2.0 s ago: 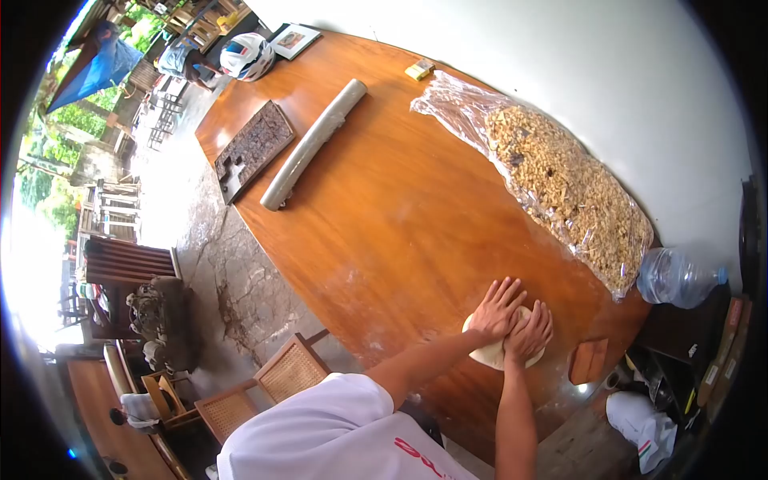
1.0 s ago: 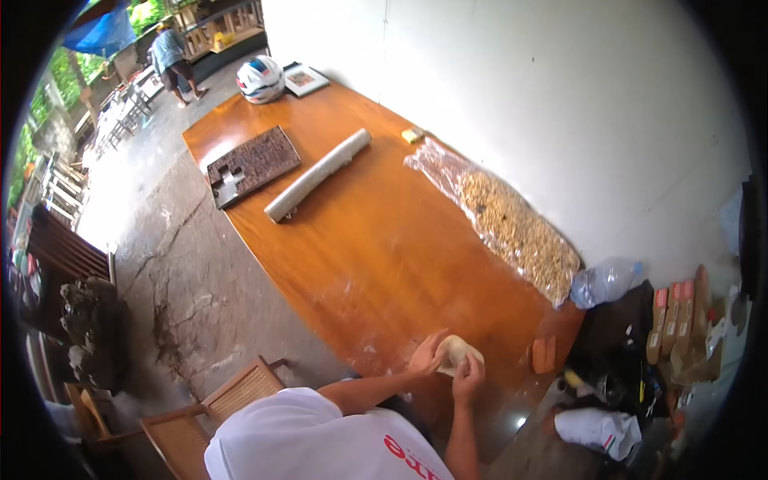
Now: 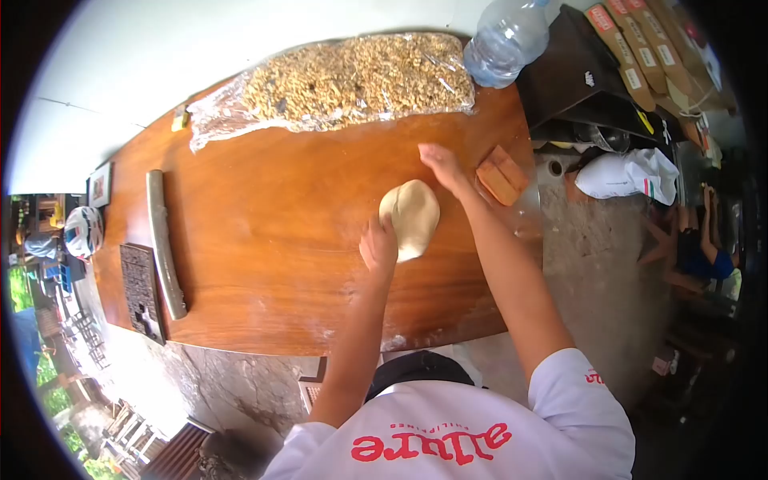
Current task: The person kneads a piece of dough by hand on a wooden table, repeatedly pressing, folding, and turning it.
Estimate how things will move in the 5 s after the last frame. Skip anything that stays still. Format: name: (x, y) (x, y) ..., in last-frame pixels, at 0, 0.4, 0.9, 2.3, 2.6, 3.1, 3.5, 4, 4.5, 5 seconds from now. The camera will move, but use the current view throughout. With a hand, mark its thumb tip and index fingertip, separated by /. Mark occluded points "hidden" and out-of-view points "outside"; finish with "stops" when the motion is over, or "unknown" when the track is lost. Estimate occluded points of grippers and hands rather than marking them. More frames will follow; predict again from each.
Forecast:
pale ball of dough: (409, 220) (395, 270) (423, 302) (415, 287) (420, 278) (424, 276) (429, 215) (409, 274) (411, 298) (423, 223)
left hand: (387, 215)/(379, 219) (367, 271)/(362, 263) (423, 296)/(416, 275) (378, 285)/(377, 289) (395, 268)/(390, 264) (427, 274)/(423, 247) (411, 183)/(402, 161) (393, 277)/(378, 269) (405, 286)/(405, 267) (406, 187)/(392, 170)
right hand: (419, 153)/(410, 153) (407, 272)/(406, 249) (443, 289)/(444, 274) (420, 289)/(417, 269) (419, 259)/(425, 251) (422, 273)/(429, 254) (420, 171)/(426, 151) (407, 270)/(412, 248) (415, 283)/(420, 267) (423, 174)/(428, 159)

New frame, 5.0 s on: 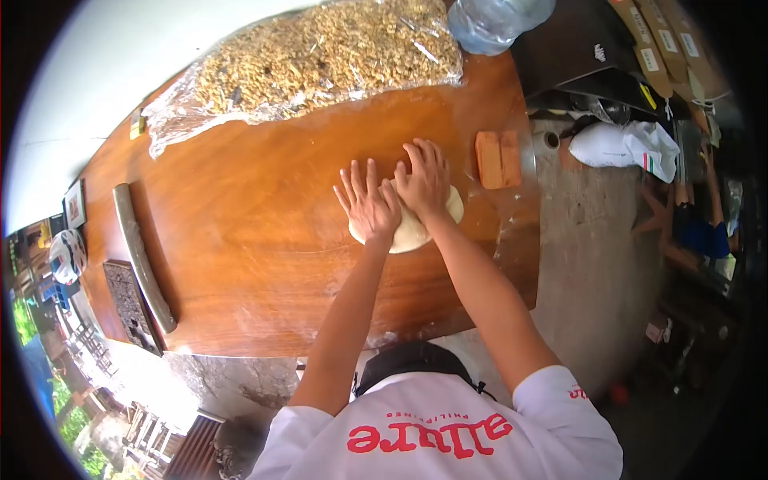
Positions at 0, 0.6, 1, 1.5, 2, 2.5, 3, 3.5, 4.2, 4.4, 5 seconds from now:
pale ball of dough: (407, 220) (394, 277) (402, 296) (404, 249) (421, 217) (399, 287) (396, 298) (403, 206) (388, 273) (399, 308) (413, 278)
left hand: (385, 180)/(367, 160) (385, 282)/(375, 276) (394, 253)/(394, 247) (393, 221)/(385, 196) (399, 207)/(389, 187) (378, 255)/(372, 234) (388, 294)/(386, 272) (389, 153)/(374, 130) (376, 279)/(364, 268) (382, 286)/(377, 267) (406, 268)/(398, 243)
right hand: (404, 163)/(409, 144) (394, 286)/(397, 264) (403, 262)/(405, 252) (401, 223)/(404, 199) (436, 135)/(423, 133) (406, 306)/(411, 286) (395, 288)/(396, 270) (415, 149)/(421, 137) (381, 268)/(375, 251) (409, 315)/(405, 307) (410, 274)/(414, 251)

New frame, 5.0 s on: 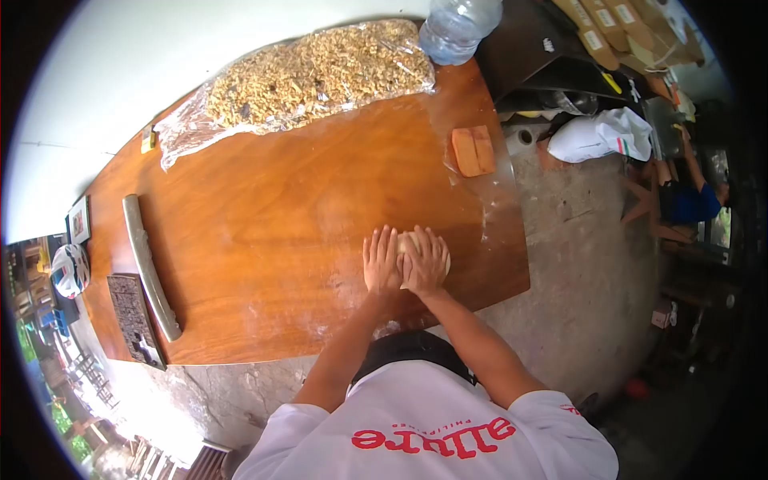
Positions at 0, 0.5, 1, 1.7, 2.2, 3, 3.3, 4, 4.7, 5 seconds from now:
pale ball of dough: (409, 259) (405, 201) (405, 256) (408, 253) (410, 193) (405, 273) (390, 288) (397, 204) (391, 277) (395, 296)
left hand: (401, 252)/(392, 230) (396, 175)/(388, 158) (374, 249)/(367, 249) (402, 243)/(397, 221) (402, 183)/(391, 166) (407, 245)/(407, 233) (387, 277)/(389, 259) (381, 182)/(374, 168) (373, 239)/(369, 229) (392, 287)/(393, 274)
right hand: (406, 253)/(407, 232) (391, 142)/(388, 133) (402, 234)/(403, 219) (407, 244)/(411, 225) (392, 128)/(390, 136) (422, 278)/(420, 261) (389, 281)/(388, 260) (396, 134)/(389, 137) (392, 297)/(389, 278) (392, 290)/(392, 268)

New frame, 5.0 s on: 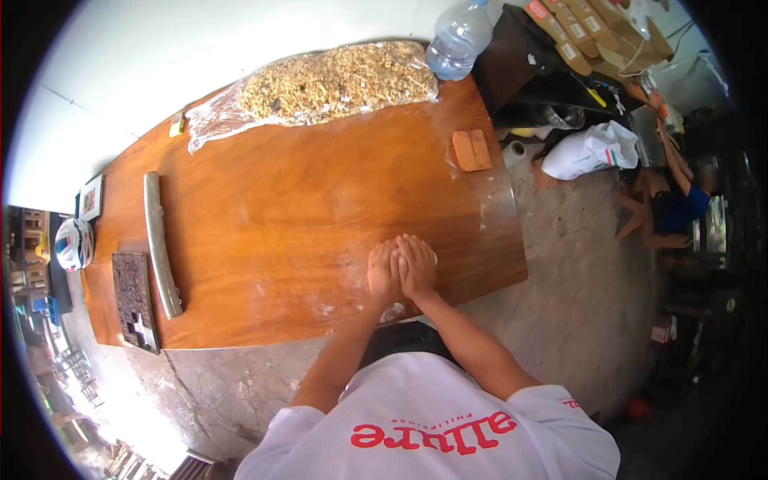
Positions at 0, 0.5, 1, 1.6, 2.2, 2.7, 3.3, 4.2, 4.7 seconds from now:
pale ball of dough: (403, 264) (398, 197) (416, 200) (399, 230) (399, 190) (408, 197) (423, 226) (424, 170) (418, 234)
left hand: (401, 254)/(402, 246) (384, 159)/(376, 143) (402, 199)/(388, 193) (382, 223)/(372, 211) (387, 172)/(383, 157) (398, 198)/(386, 207) (396, 202)/(407, 202) (414, 158)/(398, 147) (419, 240)/(414, 256)
right hand: (401, 257)/(401, 239) (397, 167)/(399, 152) (445, 147)/(440, 151) (394, 257)/(390, 238) (403, 163)/(404, 150) (424, 133)/(417, 132) (430, 229)/(434, 219) (421, 135)/(415, 132) (412, 209)/(409, 200)

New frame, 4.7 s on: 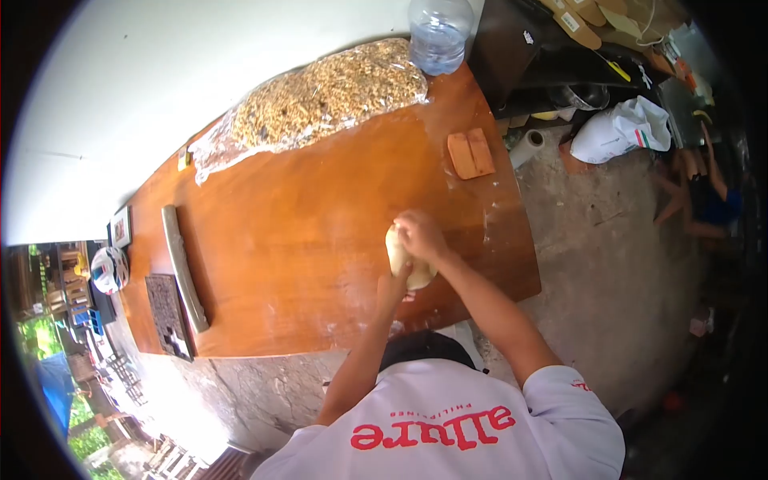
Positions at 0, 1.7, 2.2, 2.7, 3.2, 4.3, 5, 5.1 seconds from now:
pale ball of dough: (409, 256) (409, 206) (398, 243) (396, 265) (389, 186) (402, 283) (408, 264) (403, 244)
left hand: (410, 262)/(409, 276) (398, 204)/(385, 188) (368, 226)/(364, 219) (392, 270)/(389, 253) (370, 161)/(361, 147) (384, 257)/(383, 247) (404, 251)/(399, 231) (397, 222)/(391, 204)
right hand: (399, 231)/(397, 222) (395, 141)/(386, 146) (394, 259)/(395, 237) (393, 265)/(393, 246) (384, 153)/(383, 140) (393, 298)/(392, 277) (408, 249)/(410, 230) (403, 218)/(406, 200)

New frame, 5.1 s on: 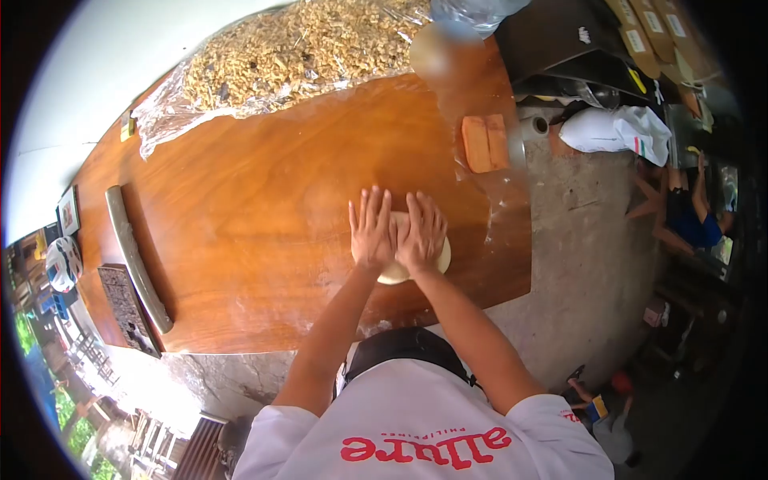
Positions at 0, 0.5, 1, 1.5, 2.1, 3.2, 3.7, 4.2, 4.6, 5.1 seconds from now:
pale ball of dough: (403, 248) (414, 222) (383, 280) (397, 301) (398, 196) (381, 292) (386, 205) (381, 236) (388, 268) (390, 265)
left hand: (396, 220)/(389, 196) (407, 217)/(387, 195) (365, 255)/(353, 241) (388, 296)/(387, 269) (387, 153)/(378, 137) (374, 274)/(369, 263) (360, 155)/(345, 141) (361, 242)/(347, 238) (374, 230)/(368, 232) (380, 267)/(371, 243)
right hand: (404, 217)/(411, 195) (416, 150)/(408, 150) (394, 285)/(398, 267) (388, 295)/(393, 272) (400, 136)/(405, 125) (377, 283)/(380, 265) (375, 158)/(380, 137) (389, 228)/(398, 200) (398, 261)/(400, 242) (382, 268)/(384, 246)

